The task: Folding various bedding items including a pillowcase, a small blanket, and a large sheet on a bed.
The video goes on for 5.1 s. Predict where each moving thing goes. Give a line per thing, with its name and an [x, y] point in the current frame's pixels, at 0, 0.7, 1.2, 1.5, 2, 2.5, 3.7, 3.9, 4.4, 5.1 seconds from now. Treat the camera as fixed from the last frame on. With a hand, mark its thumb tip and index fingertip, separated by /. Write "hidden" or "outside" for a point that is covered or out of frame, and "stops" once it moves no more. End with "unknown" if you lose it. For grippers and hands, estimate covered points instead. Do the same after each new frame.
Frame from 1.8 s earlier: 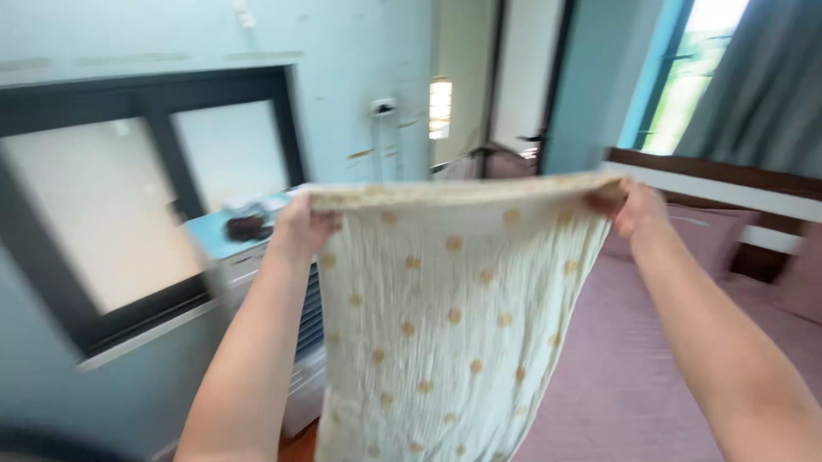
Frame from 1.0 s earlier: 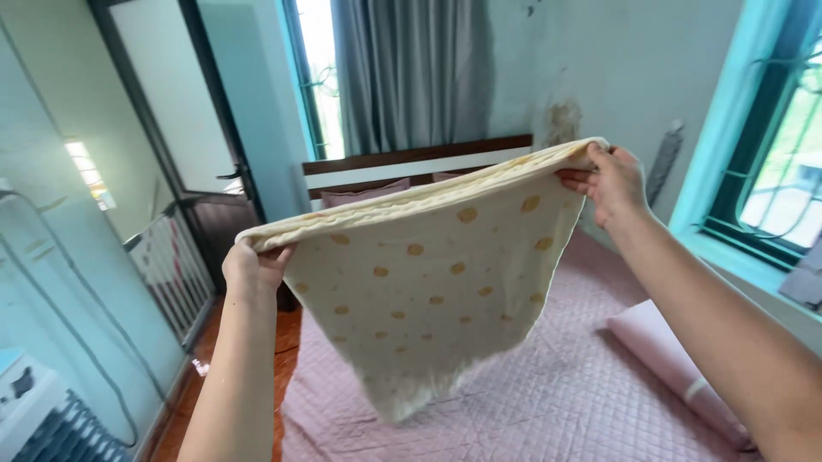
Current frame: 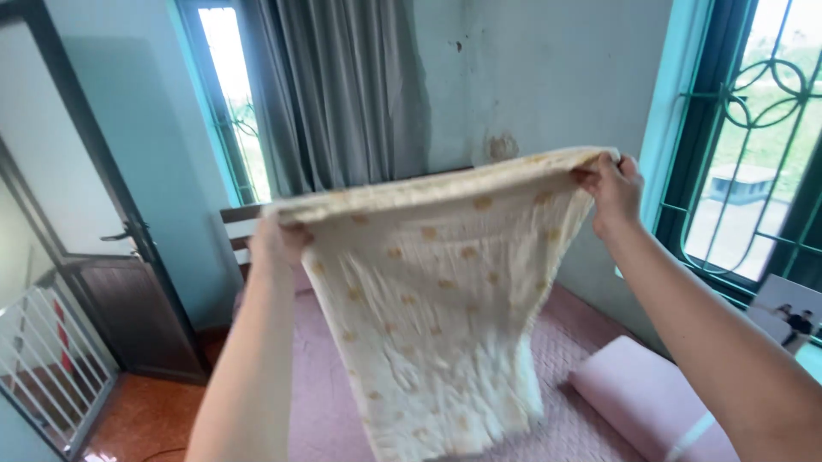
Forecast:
cream blanket with yellow print: [437, 295] outside outside outside [373, 296] outside outside outside outside outside
left hand: [275, 201]/[293, 200] outside outside outside [189, 216]/[202, 196] outside outside outside outside outside
right hand: [605, 151]/[600, 154] outside outside outside [597, 200]/[586, 194] outside outside outside outside outside

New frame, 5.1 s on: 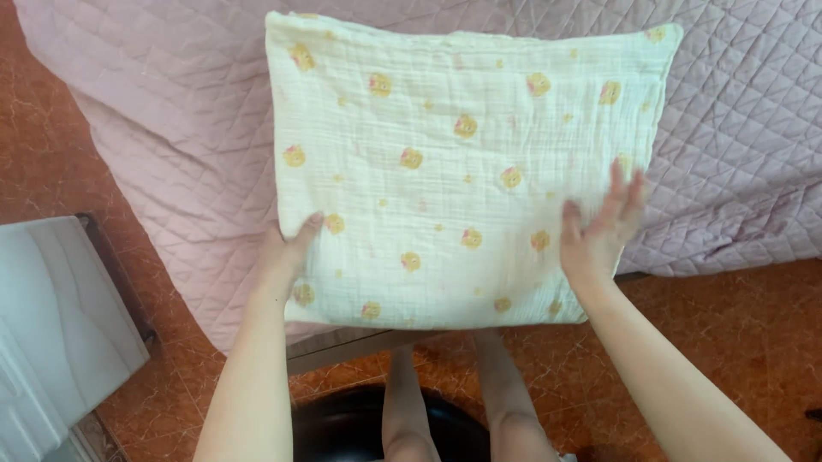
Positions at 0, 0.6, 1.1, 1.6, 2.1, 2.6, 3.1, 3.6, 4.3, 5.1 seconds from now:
cream blanket with yellow print: [462, 180] [457, 177] [524, 179] [553, 193] [576, 195] [548, 189] [543, 212] [539, 205] [534, 187] [533, 186]
left hand: [316, 213]/[294, 222] [365, 275]/[349, 234] [567, 327]/[595, 260] [599, 193]/[605, 152] [665, 93]/[688, 59] [593, 165]/[609, 155] [549, 145]/[529, 140] [425, 157]/[415, 116] [375, 104]/[369, 105] [528, 224]/[522, 181]
right hand: [566, 205]/[616, 170] [419, 199]/[426, 182] [589, 205]/[592, 144] [615, 252]/[625, 218] [572, 290]/[583, 266] [558, 297]/[577, 255] [603, 296]/[586, 253] [651, 172]/[661, 104] [684, 148]/[690, 151] [541, 211]/[556, 169]

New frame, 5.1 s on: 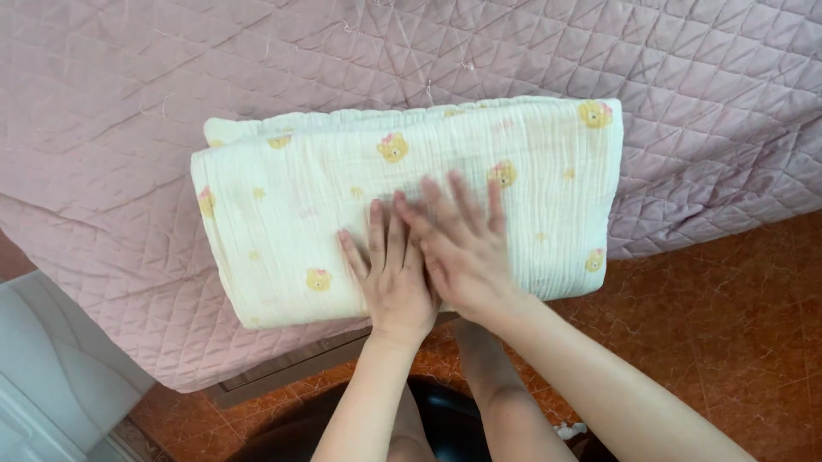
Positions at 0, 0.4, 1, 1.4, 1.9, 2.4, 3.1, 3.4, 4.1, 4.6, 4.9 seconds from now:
cream blanket with yellow print: [411, 205] [411, 205] [418, 214] [500, 268] hidden hidden outside outside hidden hidden hidden
left hand: [424, 242]/[406, 197] [338, 169]/[291, 124] [260, 202]/[277, 216] [324, 210]/[333, 210] unknown
right hand: [424, 233]/[422, 188] [537, 140]/[570, 79] [570, 184]/[565, 190] [667, 245]/[661, 214] outside outside [761, 169]/[722, 160] [679, 180]/[648, 174] outside/[99, 441] outside outside

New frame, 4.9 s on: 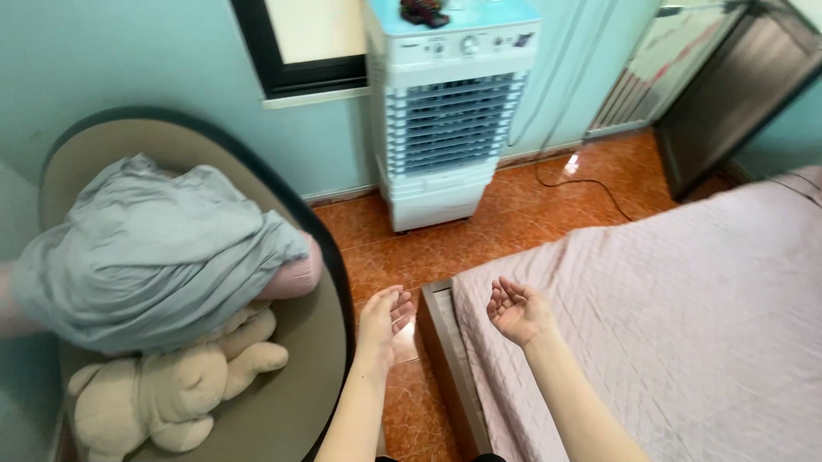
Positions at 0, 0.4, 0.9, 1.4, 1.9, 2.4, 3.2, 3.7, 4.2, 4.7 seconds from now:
large gray sheet: [157, 257] [157, 257] [157, 257] [172, 258] [154, 234] [198, 238] [205, 246] [238, 223] [339, 231] [340, 188]
left hand: [393, 294]/[399, 288] [317, 258]/[324, 253] [260, 247]/[262, 246] [186, 281]/[156, 323] [269, 193]/[248, 188] [162, 275]/[171, 287] [272, 205]/[270, 193] [177, 290]/[145, 291] [235, 272]/[240, 277] [407, 93]/[411, 81]
right hand: [514, 286]/[504, 280] [424, 237]/[414, 235] [376, 199]/[366, 199] [317, 171]/[310, 176] [249, 182]/[251, 199] [287, 171]/[283, 190] [252, 198]/[242, 203] [243, 131]/[232, 134] [388, 124]/[379, 118] [389, 160]/[385, 130]

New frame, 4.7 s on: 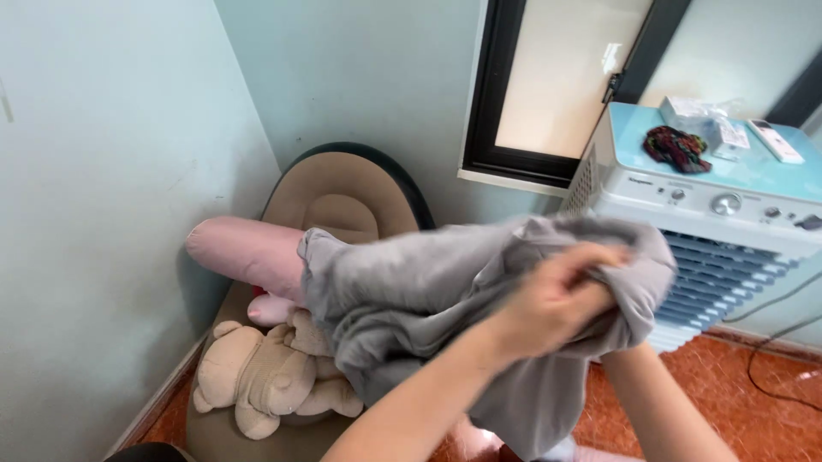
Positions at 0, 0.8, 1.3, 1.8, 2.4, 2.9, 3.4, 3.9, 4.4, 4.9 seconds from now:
large gray sheet: [482, 308] [573, 352] [607, 283] [565, 356] [603, 358] [511, 311] [507, 310] [593, 337] hidden hidden
left hand: [610, 286]/[622, 270] [551, 311]/[547, 274] [700, 152]/[709, 147] [467, 404]/[450, 347] [480, 233]/[491, 223] [406, 178]/[412, 166] [393, 202]/[410, 191] [487, 188]/[512, 180] unknown
right hand: [549, 296]/[560, 265] [790, 272]/outside [652, 300]/[657, 254] [680, 272]/[662, 252] [786, 296]/[776, 267] [690, 272]/[698, 249] [651, 263]/[665, 238] outside unknown

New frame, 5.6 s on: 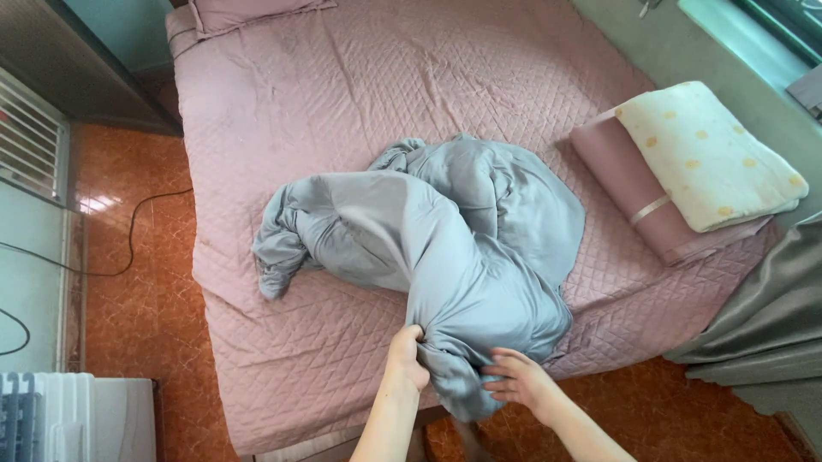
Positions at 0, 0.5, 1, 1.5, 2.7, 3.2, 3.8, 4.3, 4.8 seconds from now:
large gray sheet: [450, 244] [449, 260] [466, 250] [464, 259] [448, 243] [439, 250] [437, 256] [429, 252] [428, 215]
left hand: [424, 336]/[431, 329] [347, 327]/[363, 297] [422, 318]/[419, 309] [407, 336]/[418, 328] [176, 275]/[188, 258] outside/[2, 245] outside [232, 204]/[250, 190] [413, 219]/[408, 211]
right hand: [501, 371]/[490, 349] [509, 307]/[492, 316] [423, 369]/[409, 350] [469, 329]/[447, 323] [575, 272]/[565, 262] [607, 198]/[614, 192] [635, 153]/[627, 146] [498, 193]/[493, 181] [438, 269]/[442, 242]

